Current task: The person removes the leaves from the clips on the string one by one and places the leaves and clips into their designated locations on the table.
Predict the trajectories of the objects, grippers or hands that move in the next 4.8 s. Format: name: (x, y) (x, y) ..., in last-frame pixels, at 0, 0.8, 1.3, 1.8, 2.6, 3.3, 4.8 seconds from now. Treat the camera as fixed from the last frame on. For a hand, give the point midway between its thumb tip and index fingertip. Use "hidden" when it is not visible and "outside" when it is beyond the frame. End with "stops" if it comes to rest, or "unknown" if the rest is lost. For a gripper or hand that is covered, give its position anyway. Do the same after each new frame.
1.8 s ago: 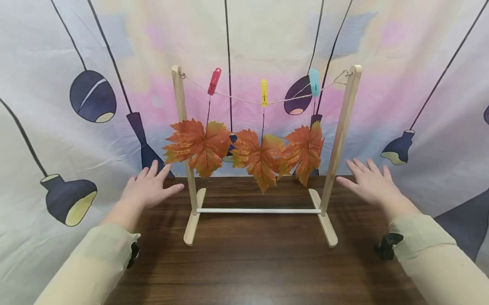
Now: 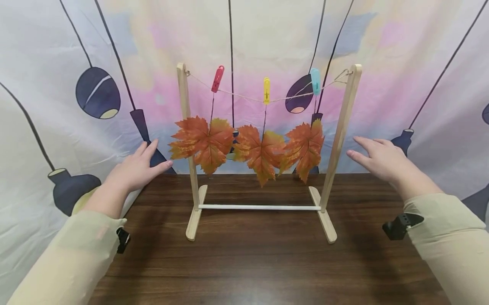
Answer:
left hand: (157, 150) (158, 138) (158, 132) (161, 128) (172, 129) (179, 126) (197, 113)
right hand: (345, 143) (344, 139) (343, 134) (342, 132) (334, 130) (322, 124) (293, 120)

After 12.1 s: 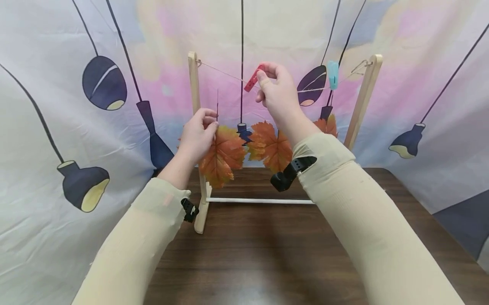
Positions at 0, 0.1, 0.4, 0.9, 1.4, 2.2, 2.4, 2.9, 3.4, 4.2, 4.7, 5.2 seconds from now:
orange maple leaf: hidden (221, 154) (218, 157) (215, 162) (213, 167) (214, 175) (213, 177) (210, 182) (206, 190) (197, 197) (191, 203) (188, 208)
red clothespin: hidden (255, 79) (253, 91) (259, 107) (266, 122) (273, 134) (274, 139) (277, 146) (279, 155) (283, 166) (287, 173) (297, 180)

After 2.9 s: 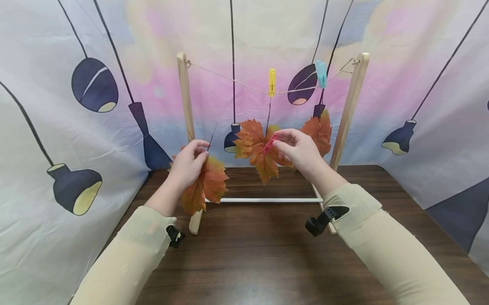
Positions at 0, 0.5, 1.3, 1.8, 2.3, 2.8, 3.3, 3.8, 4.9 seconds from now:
orange maple leaf: (203, 182) (199, 190) (190, 198) (185, 204) (182, 209) (178, 217) (178, 225) (177, 232) (184, 238)
red clothespin: (269, 145) (271, 154) (275, 165) (280, 172) (289, 179) (302, 183) (313, 191) (322, 199) (341, 220)
left hand: (202, 148) (199, 155) (189, 164) (188, 168) (185, 177) (187, 185) (189, 193) (191, 201) (197, 215)
right hand: (267, 139) (268, 150) (271, 161) (278, 167) (288, 174) (301, 180) (314, 189) (322, 197) (341, 219)

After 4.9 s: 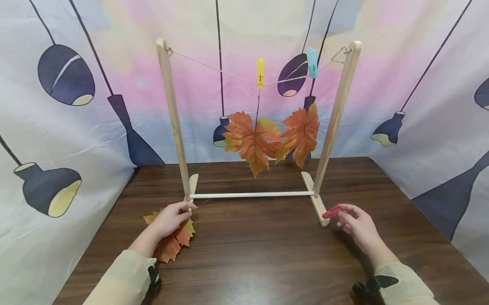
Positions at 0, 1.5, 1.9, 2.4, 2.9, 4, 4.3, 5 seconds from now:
orange maple leaf: (171, 236) (165, 242) (170, 245) (178, 252) stops
red clothespin: (332, 213) (334, 230) (333, 231) (334, 232) stops
left hand: (186, 211) (187, 222) (187, 218) (188, 211) (192, 208) (200, 186) (201, 178) (207, 169)
right hand: (332, 211) (338, 229) (336, 232) (336, 232) (338, 232) (340, 211) (338, 203) (333, 184)

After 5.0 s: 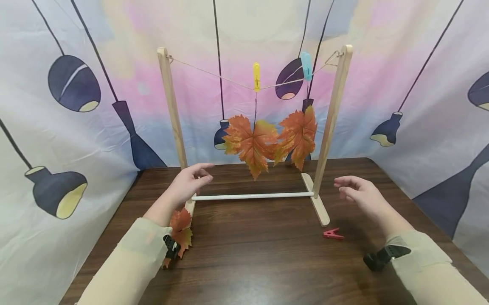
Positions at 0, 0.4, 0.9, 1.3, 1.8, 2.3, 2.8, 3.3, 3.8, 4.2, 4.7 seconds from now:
left hand: (207, 171) (213, 166) (215, 156) (217, 151) (220, 146) (222, 140) (225, 141) (232, 137) (236, 136) (243, 128) (247, 126)
right hand: (332, 185) (326, 173) (319, 157) (314, 147) (311, 138) (303, 129) (295, 120) (284, 113) (278, 104) (273, 92) (268, 84)

